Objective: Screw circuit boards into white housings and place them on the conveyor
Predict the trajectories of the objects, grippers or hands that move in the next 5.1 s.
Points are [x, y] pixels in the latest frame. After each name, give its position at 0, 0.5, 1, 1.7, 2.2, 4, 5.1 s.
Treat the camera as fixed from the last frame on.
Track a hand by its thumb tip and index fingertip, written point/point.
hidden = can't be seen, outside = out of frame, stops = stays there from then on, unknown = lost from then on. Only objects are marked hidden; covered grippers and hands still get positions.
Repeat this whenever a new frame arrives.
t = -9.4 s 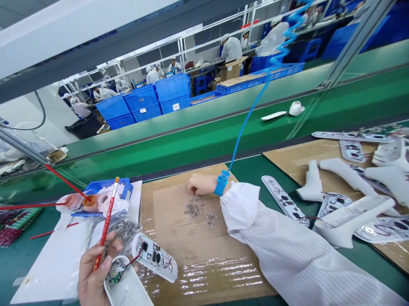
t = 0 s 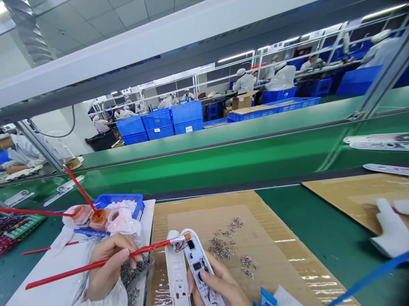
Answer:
red-handled paintbrush: [109, 261] [109, 263] [112, 277] [115, 264] [139, 254] [132, 275] [132, 275]
white housing with wired circuit board: [190, 270] [194, 269] [199, 270] [198, 266] [195, 286] [175, 296] [175, 295]
left hand: [127, 246]/[134, 252] [129, 248]/[131, 246] [142, 269]/[143, 275] [125, 253]/[130, 255] [153, 240]/[154, 221] [154, 236]/[154, 236] [153, 237]/[153, 236]
right hand: [199, 267]/[193, 275] [204, 242]/[194, 262] [209, 243]/[196, 255] [206, 236]/[191, 237] [196, 245]/[174, 280] [214, 247]/[214, 249] [208, 227]/[205, 227]

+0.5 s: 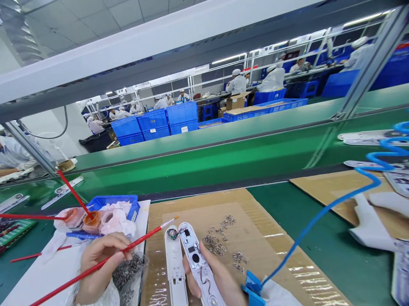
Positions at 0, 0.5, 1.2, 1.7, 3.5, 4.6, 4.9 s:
red-handled paintbrush: [102, 263] [105, 277] [107, 264] [133, 253] [126, 274] stops
white housing with wired circuit board: [187, 265] [191, 266] [191, 262] [188, 282] [169, 293] stops
left hand: [122, 248]/[125, 246] [135, 268]/[136, 273] [118, 252]/[123, 254] [147, 238]/[148, 220] [148, 236]/[149, 235] stops
right hand: [197, 239]/[187, 259] [201, 239]/[189, 252] [199, 233]/[185, 235] [189, 242]/[168, 277] [208, 244]/[208, 245] [201, 224]/[199, 225] [204, 235]/[201, 235]

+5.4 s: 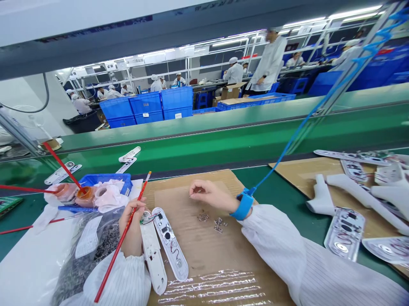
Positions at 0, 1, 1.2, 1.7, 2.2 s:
right hand: [193, 192]/[193, 195] [187, 189]/[194, 187] [173, 193]/[177, 193] [189, 188]/[189, 186] [176, 215]/[175, 217]

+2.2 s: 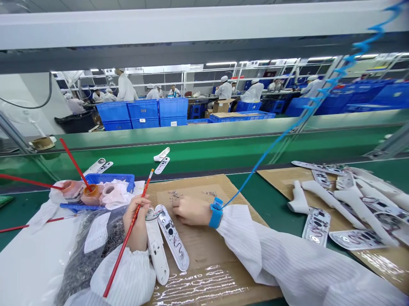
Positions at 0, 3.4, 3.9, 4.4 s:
red-handled paintbrush: [129, 232] [132, 209] [103, 213] [66, 202]
white housing with wired circuit board: [164, 241] [203, 144] stops
white housing with wired circuit board: [162, 160] [206, 139] [141, 214] [119, 214]
left hand: [147, 203]/[148, 204] [140, 194]/[136, 186] [132, 222]/[123, 215] [90, 211]/[80, 214]
right hand: [179, 214]/[178, 217] [203, 134]/[204, 136] [146, 240]/[147, 238] [152, 241]/[152, 229]

